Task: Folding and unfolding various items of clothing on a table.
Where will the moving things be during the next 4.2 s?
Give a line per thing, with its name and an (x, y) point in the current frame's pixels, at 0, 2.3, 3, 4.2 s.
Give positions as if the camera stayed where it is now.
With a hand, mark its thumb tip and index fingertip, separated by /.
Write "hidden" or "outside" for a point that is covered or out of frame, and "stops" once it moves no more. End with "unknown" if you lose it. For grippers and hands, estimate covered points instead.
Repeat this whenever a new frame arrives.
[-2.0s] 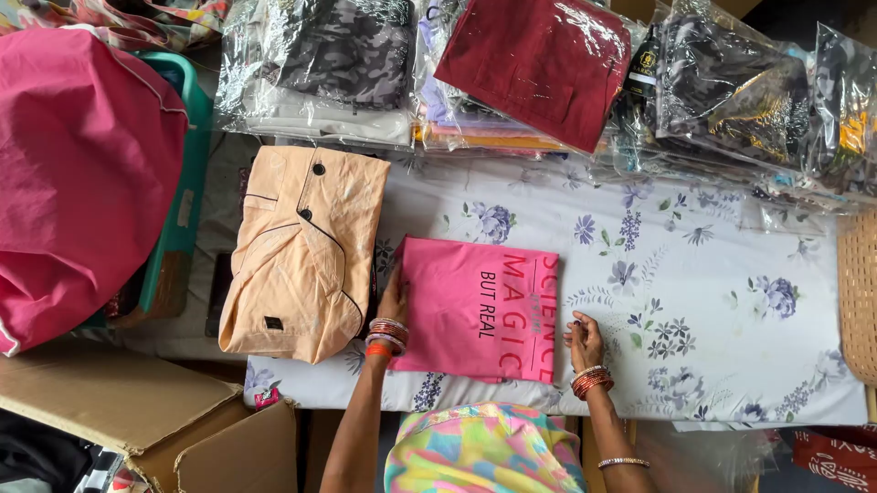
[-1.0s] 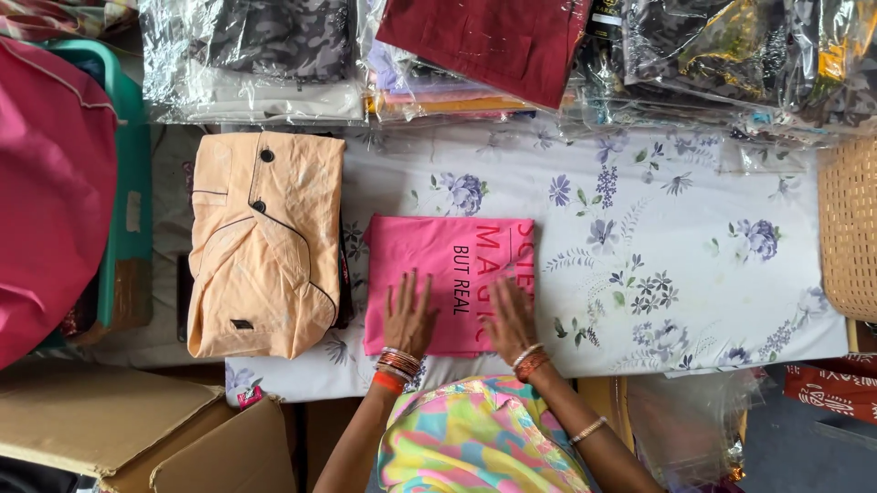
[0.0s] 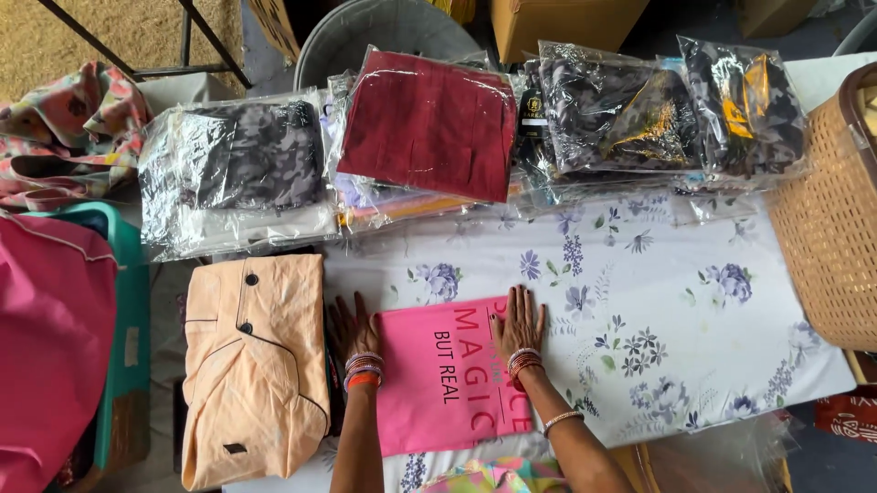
left hand: (376, 312)/(355, 289) (501, 431)/(476, 407) (485, 309)/(465, 287) (510, 400)/(488, 372)
right hand: (496, 316)/(515, 286) (618, 364)/(619, 335) (570, 285)/(581, 253) (615, 382)/(630, 344)

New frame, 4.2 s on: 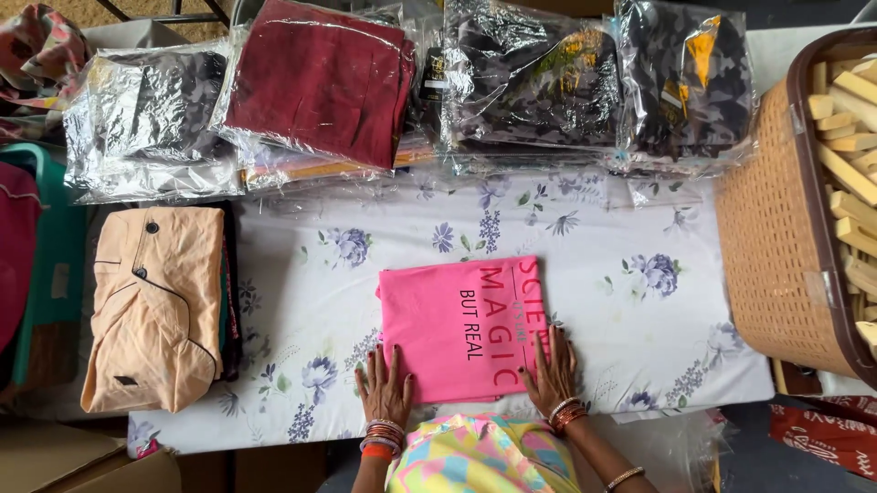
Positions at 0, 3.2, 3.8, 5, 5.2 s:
pink printed T-shirt: (463, 330) (472, 355) (482, 309) (479, 299) (479, 299)
right hand: (520, 368)/(539, 331) (575, 346)/(568, 316) (555, 333)/(568, 332) (480, 283)/(483, 250) (501, 262)/(505, 228)

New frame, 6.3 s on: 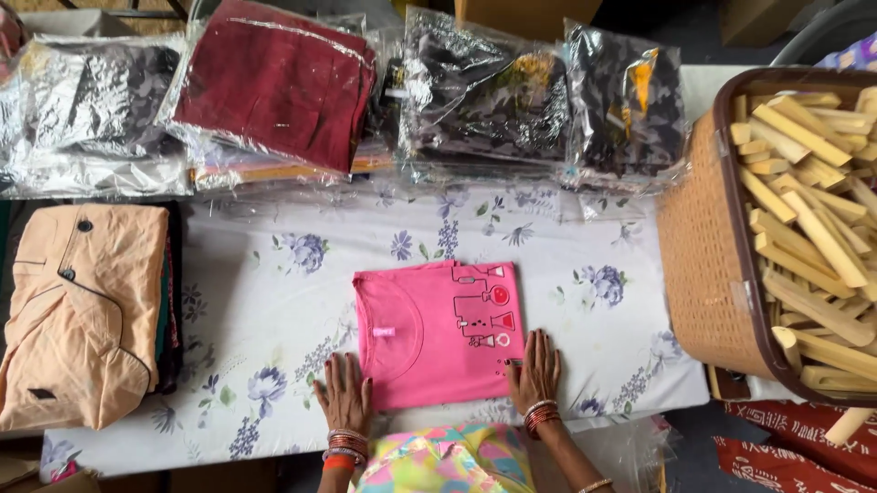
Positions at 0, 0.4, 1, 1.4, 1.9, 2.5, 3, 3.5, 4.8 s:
pink printed T-shirt: (438, 334) (436, 340) (451, 330) (352, 352) (86, 309) (119, 302) (64, 309) stops
pale green collared shirt: hidden hidden hidden outside outside outside outside outside (412, 466)
left hand: (370, 378)/(349, 353) (378, 352)/(352, 351) (388, 347)/(388, 334) (270, 396)/(275, 359) (66, 409)/(57, 387) (171, 388)/(158, 385) outside outside outside
right hand: (506, 360)/(529, 329) (502, 331)/(519, 323) (513, 316)/(510, 311) (415, 282)/(406, 273) (63, 217)/(67, 212) (194, 296)/(168, 266) (246, 334)/(229, 311) (250, 338)/(234, 314) (413, 436)/(414, 412)

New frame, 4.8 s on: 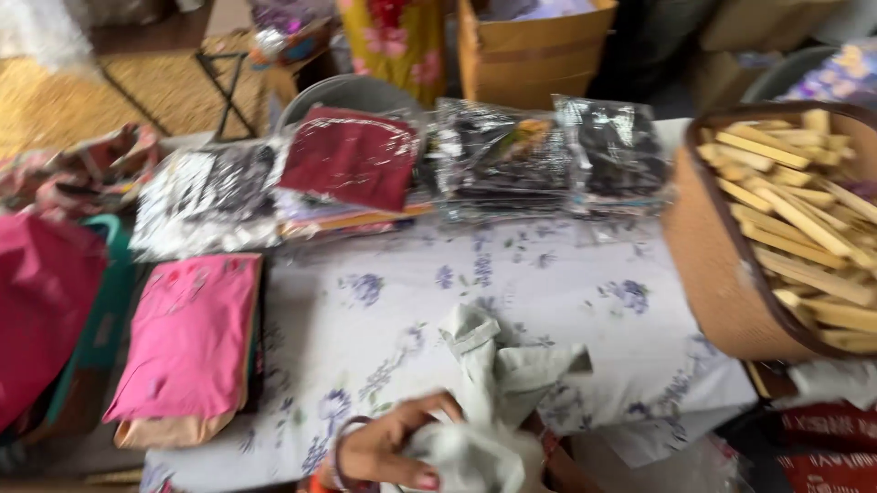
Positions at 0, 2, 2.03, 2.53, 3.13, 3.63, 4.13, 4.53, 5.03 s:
pale green collared shirt: (491, 404) (532, 311) (520, 314) (659, 247) (498, 308) (483, 295) (490, 284) (478, 280) (484, 286)
right hand: (483, 413)/(482, 391) (572, 323)/(593, 285) (578, 318)/(601, 283) (682, 328)/(705, 303) (477, 408)/(466, 406) (620, 338)/(610, 323) (433, 363)/(421, 339) (520, 342)/(514, 312) (498, 290)/(468, 280)

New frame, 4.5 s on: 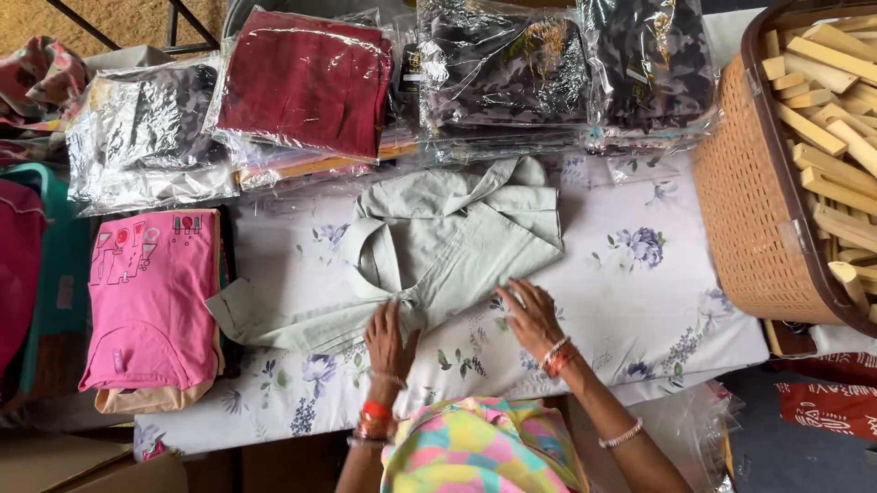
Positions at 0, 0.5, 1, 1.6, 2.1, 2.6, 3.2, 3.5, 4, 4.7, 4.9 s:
pale green collared shirt: (452, 249) (461, 253) (469, 270) (474, 287) (476, 293) (482, 294) (471, 299) (475, 296) (465, 303) (459, 292) (462, 298)
left hand: (415, 330)/(397, 302) (388, 342)/(378, 302) (399, 394)/(395, 400) (381, 363)/(389, 373) (374, 380)/(380, 392) (407, 347)/(395, 320) (345, 334)/(344, 331) (343, 314)/(323, 306) (389, 274)/(382, 255) (424, 265)/(419, 240) (407, 251)/(392, 226)
right hand: (504, 315)/(496, 285) (481, 251)/(445, 241) (575, 301)/(557, 290) (594, 354)/(560, 329) (604, 362)/(561, 337) (606, 346)/(566, 325) (573, 329)/(560, 308) (574, 327)/(563, 308) (505, 235)/(496, 214) (446, 273)/(437, 248) (488, 230)/(488, 214)

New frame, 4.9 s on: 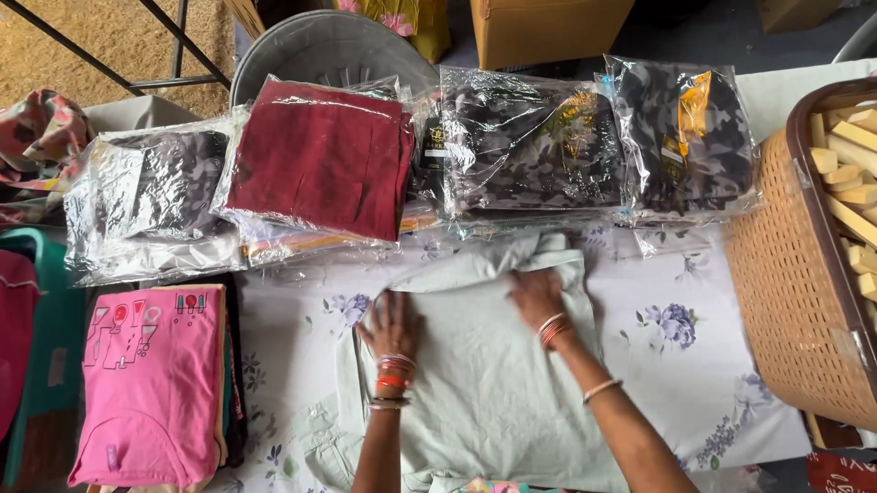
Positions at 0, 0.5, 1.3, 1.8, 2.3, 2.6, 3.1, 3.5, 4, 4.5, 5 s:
left hand: (424, 321)/(409, 294) (404, 322)/(387, 288) (404, 325)/(388, 284) (404, 328)/(386, 285) (407, 326)/(388, 284) (402, 293)/(383, 280) (385, 282)/(378, 279) (385, 290)/(374, 273) (375, 285)/(362, 273) (429, 327)/(403, 297) (400, 316)/(372, 292)
right hand: (510, 300)/(509, 283) (584, 248)/(585, 241) (583, 243)/(586, 229) (492, 329)/(490, 296) (538, 283)/(552, 257) (507, 364)/(506, 327) (547, 313)/(558, 282) (547, 313)/(558, 281) (546, 315)/(556, 282) (482, 371)/(483, 329) (569, 303)/(586, 274)

